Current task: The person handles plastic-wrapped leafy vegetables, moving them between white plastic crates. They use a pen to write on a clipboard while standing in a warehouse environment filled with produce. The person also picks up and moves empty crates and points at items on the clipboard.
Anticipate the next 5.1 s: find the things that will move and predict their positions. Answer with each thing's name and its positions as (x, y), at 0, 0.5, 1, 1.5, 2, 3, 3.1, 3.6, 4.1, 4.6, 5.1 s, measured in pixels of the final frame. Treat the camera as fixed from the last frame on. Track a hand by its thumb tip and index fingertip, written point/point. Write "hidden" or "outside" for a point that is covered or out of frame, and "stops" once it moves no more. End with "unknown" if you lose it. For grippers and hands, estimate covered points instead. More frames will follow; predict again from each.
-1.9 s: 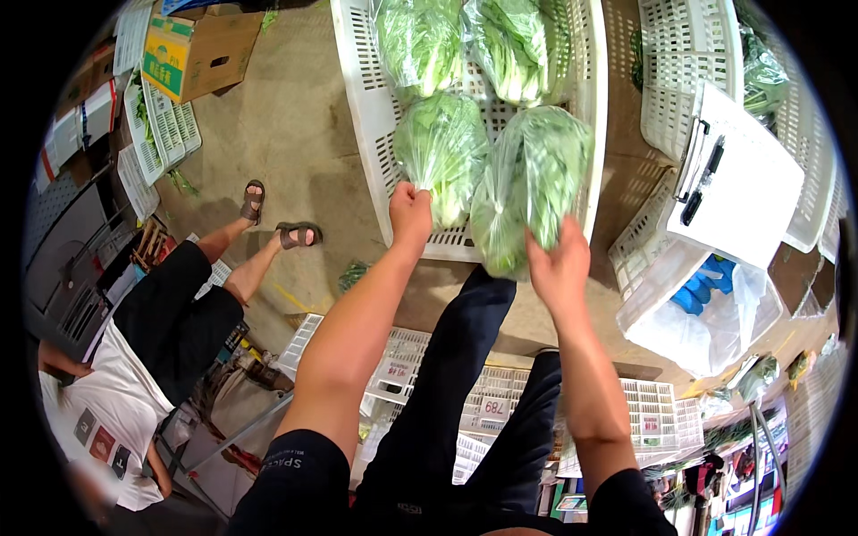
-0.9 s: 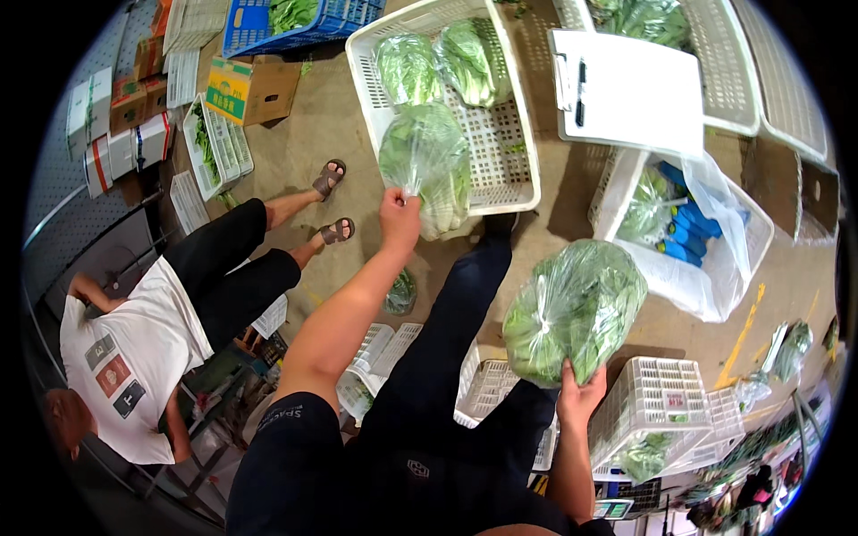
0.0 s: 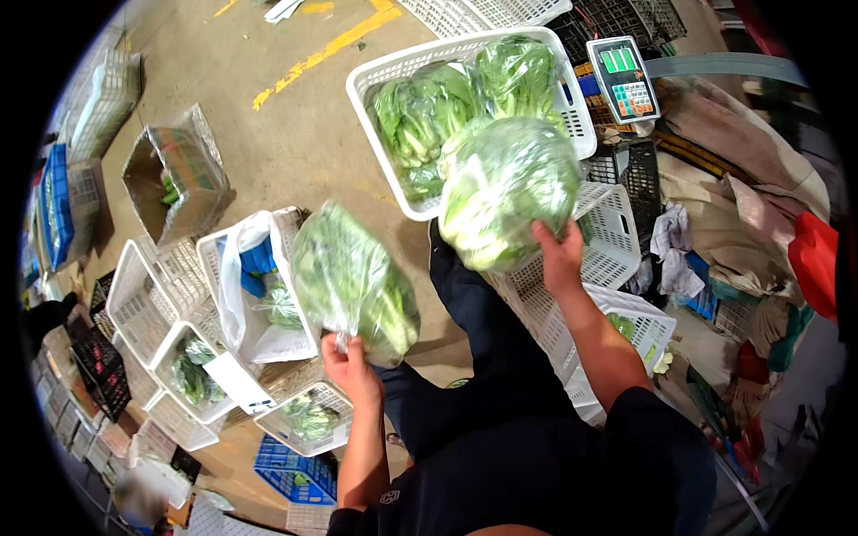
plastic bag of pale leafy greens: (353, 281) (438, 130) (428, 127) (424, 140) (418, 133) stops
round plastic bag of leafy greens: (508, 192) (537, 127) (537, 127) (537, 127) (534, 130) (526, 126) stops
clipboard with paper form: (240, 382) (240, 382) (240, 382) (240, 382) (240, 382) (240, 382) (240, 382) (240, 382) (242, 379) (236, 386) (207, 330)
black pen: hidden hidden hidden hidden hidden hidden hidden hidden (261, 402) (251, 412) (214, 391)
left hand: (354, 337)/(347, 340) (438, 171)/(432, 172) (453, 166)/(440, 164) (451, 236)/(424, 207) (440, 183)/(429, 128) (450, 270)/(418, 236) (444, 279)/(411, 248) (332, 333)/(316, 349) (275, 395)/(293, 412) (260, 397)/(268, 396) (227, 368)/(233, 358)
right hand: (537, 225)/(541, 209) (536, 210)/(535, 211) (457, 179)/(466, 157) (493, 206)/(494, 194) (507, 149)/(531, 109) (470, 200)/(466, 176) (460, 203)/(454, 177) (431, 158)/(420, 130) (368, 267)/(358, 257) (290, 312)/(284, 309) (257, 373)/(242, 366)

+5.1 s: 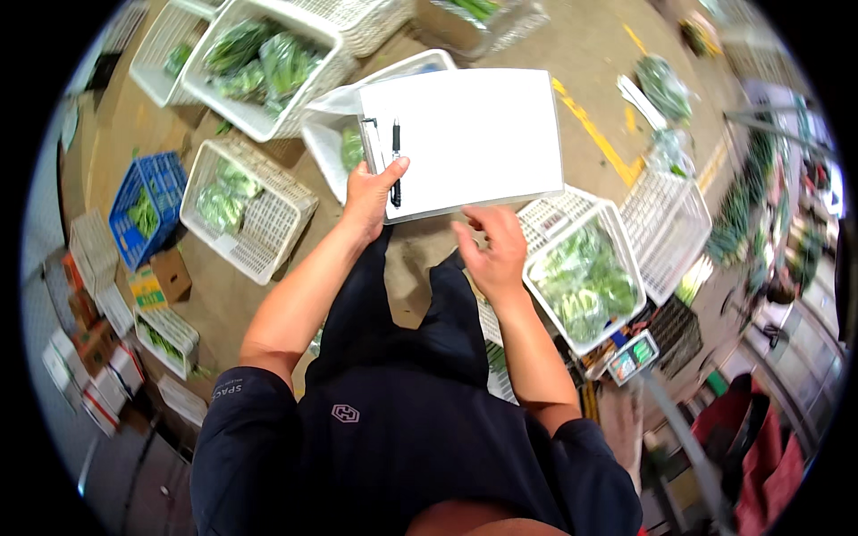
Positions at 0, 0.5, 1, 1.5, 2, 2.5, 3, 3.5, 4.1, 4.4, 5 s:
clipboard with paper form: (460, 142) (644, 291) (669, 320) (663, 331) (573, 308) (499, 307) (498, 247) (565, 252) (598, 264) (648, 311) (677, 365)
black pen: (395, 161) (601, 294) (689, 411) (665, 441) (648, 435) (602, 416) (630, 428) (636, 369) (650, 373) (659, 402) (671, 427)
left hand: (405, 161)/(400, 156) (608, 292)/(597, 271) (634, 353)/(631, 312) (614, 387)/(619, 333) (501, 365)/(506, 326) (407, 351)/(421, 324) (413, 297)/(410, 246) (506, 283)/(497, 253) (560, 299)/(552, 270) (621, 338)/(615, 310) (651, 401)/(652, 364)
right hand: (458, 228)/(468, 215) (589, 323)/(604, 319) (692, 435)/(693, 428) (695, 431)/(684, 434) (685, 439)/(666, 429) (600, 414)/(613, 393) (642, 428)/(642, 407) (647, 360)/(638, 345) (664, 364)/(659, 345) (662, 391)/(668, 385) (675, 411)/(682, 409)

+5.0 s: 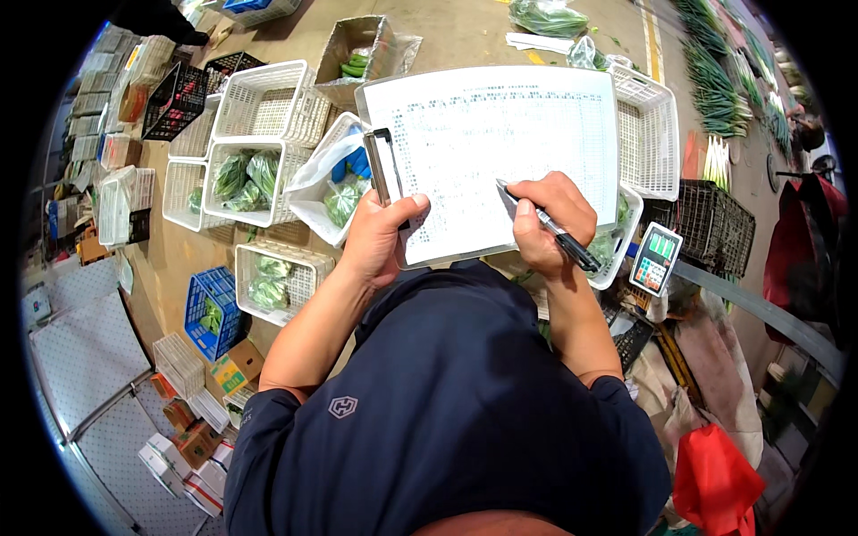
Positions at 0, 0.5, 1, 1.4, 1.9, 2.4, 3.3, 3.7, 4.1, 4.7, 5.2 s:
clipboard with paper form: (489, 161) (484, 160) (483, 160) (487, 156) (465, 154) (414, 171) (434, 197) (427, 195) (413, 187) (427, 163) (419, 141)
black pen: (548, 225) (544, 225) (547, 224) (559, 218) (528, 229) (438, 255) (439, 263) (440, 286) (423, 286) (328, 187) (347, 150)
left hand: (427, 195)/(432, 173) (421, 204)/(425, 175) (419, 202)/(425, 173) (422, 203)/(425, 172) (398, 205)/(407, 171) (348, 207)/(362, 178) (367, 212)/(382, 186) (359, 212)/(374, 186) (349, 202)/(364, 183) (338, 192)/(347, 174) (355, 165)/(354, 167)
right hand: (527, 202)/(519, 188) (521, 201)/(514, 186) (526, 202)/(517, 184) (536, 193)/(529, 177) (500, 210)/(510, 185) (424, 227)/(420, 220) (437, 247)/(428, 233) (439, 263)/(426, 254) (424, 268)/(406, 255) (340, 215)/(326, 186) (511, 280)/(522, 264)

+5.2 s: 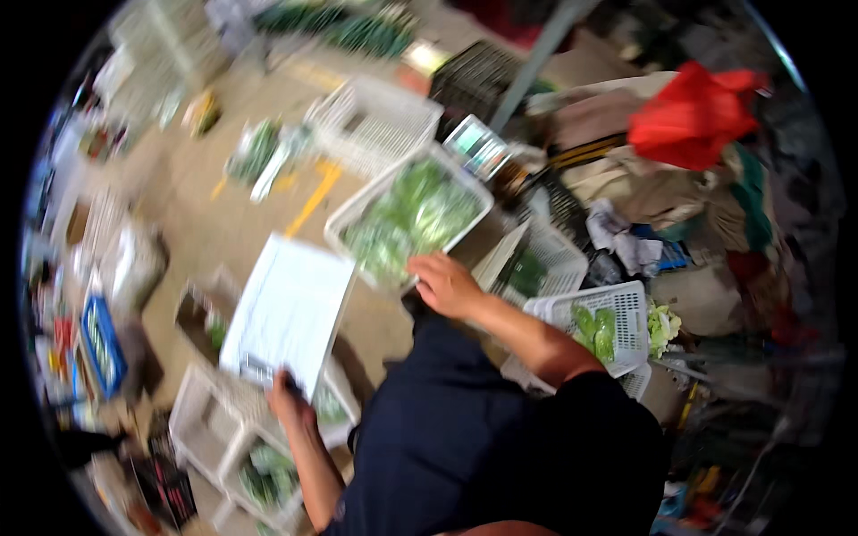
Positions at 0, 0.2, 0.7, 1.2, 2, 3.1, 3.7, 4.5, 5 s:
clipboard with paper form: (287, 312) (290, 299) (272, 274) (218, 279) (163, 236) (145, 135) (157, 111) (155, 117) (164, 115)
black pen: (268, 370) (272, 352) (263, 322) (213, 319) (155, 272) (128, 162) (143, 131) (139, 133) (143, 127)
long metal hook with T-handle: hidden hidden hidden hidden hidden hidden outside outside (218, 77)
left hand: (283, 371)/(284, 373) (281, 348)/(283, 353) (273, 313)/(272, 316) (218, 312)/(217, 314) (158, 263)/(159, 265) (133, 158)/(133, 160) (146, 129)/(146, 130) (139, 132)/(138, 133) (146, 128)/(147, 129)
right hand: (421, 286)/(410, 271) (484, 236)/(480, 220) (465, 232)/(461, 222) (379, 225)/(376, 217) (370, 228)/(374, 232) (274, 140)/(279, 143) outside (236, 7)/(238, 13) (199, 152)/(195, 164)

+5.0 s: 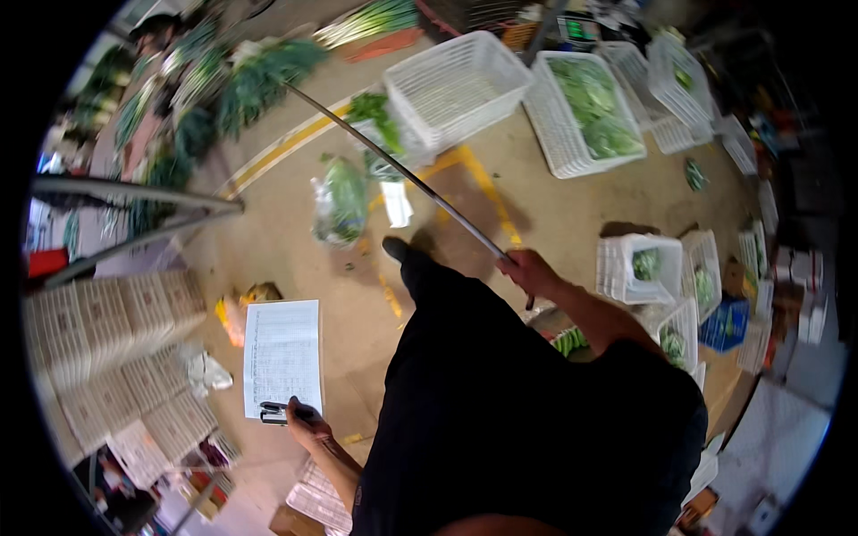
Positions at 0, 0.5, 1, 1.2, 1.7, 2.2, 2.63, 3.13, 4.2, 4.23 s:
clipboard with paper form: (283, 359) (324, 330) (383, 278) (379, 287) (398, 290) (335, 349) (297, 438) (349, 496) (278, 531) (280, 531)
black pen: (287, 407) (309, 374) (357, 326) (354, 336) (373, 339) (316, 394) (313, 470) (355, 513) outside outside
white plastic crate of bagged greens: (586, 113) (586, 113) (586, 113) (586, 113) (614, 141) (601, 171) (576, 255) hidden hidden hidden
long metal hook with T-handle: (402, 170) (630, 245) (658, 254) (659, 253) (660, 255) (611, 292) hidden hidden hidden hidden
left hand: (291, 401)/(292, 400) (318, 367)/(316, 364) (369, 323)/(368, 315) (365, 333)/(365, 324) (384, 334)/(380, 333) (328, 394)/(320, 387) (318, 467)/(315, 465) (360, 508)/(363, 509) outside outside
right hand: (499, 263)/(510, 277) (618, 346)/(615, 359) (649, 335)/(647, 346) (651, 328)/(651, 337) (660, 319)/(661, 329) (604, 347)/(606, 356) (554, 333)/(556, 337) (416, 298)/(421, 305) (216, 402)/(219, 407) (213, 405)/(216, 409)

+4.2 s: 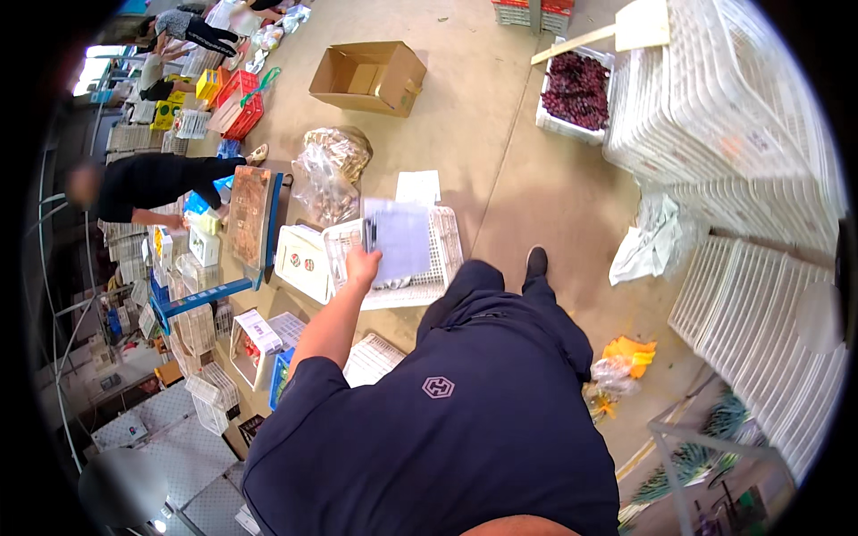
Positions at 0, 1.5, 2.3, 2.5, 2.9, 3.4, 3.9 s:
clipboard with paper form: (397, 239) outside outside outside outside outside outside
black pen: (373, 234) outside outside outside outside outside hidden
white plastic crate of bagged greens: hidden (523, 181) (444, 20) outside outside outside outside
long metal hook with T-handle: hidden (444, 27) outside outside outside hidden hidden
left hand: (379, 258)/(374, 257) outside outside outside outside outside outside
right hand: (598, 390)/(592, 390) (420, 34)/(413, 28) outside outside outside unknown

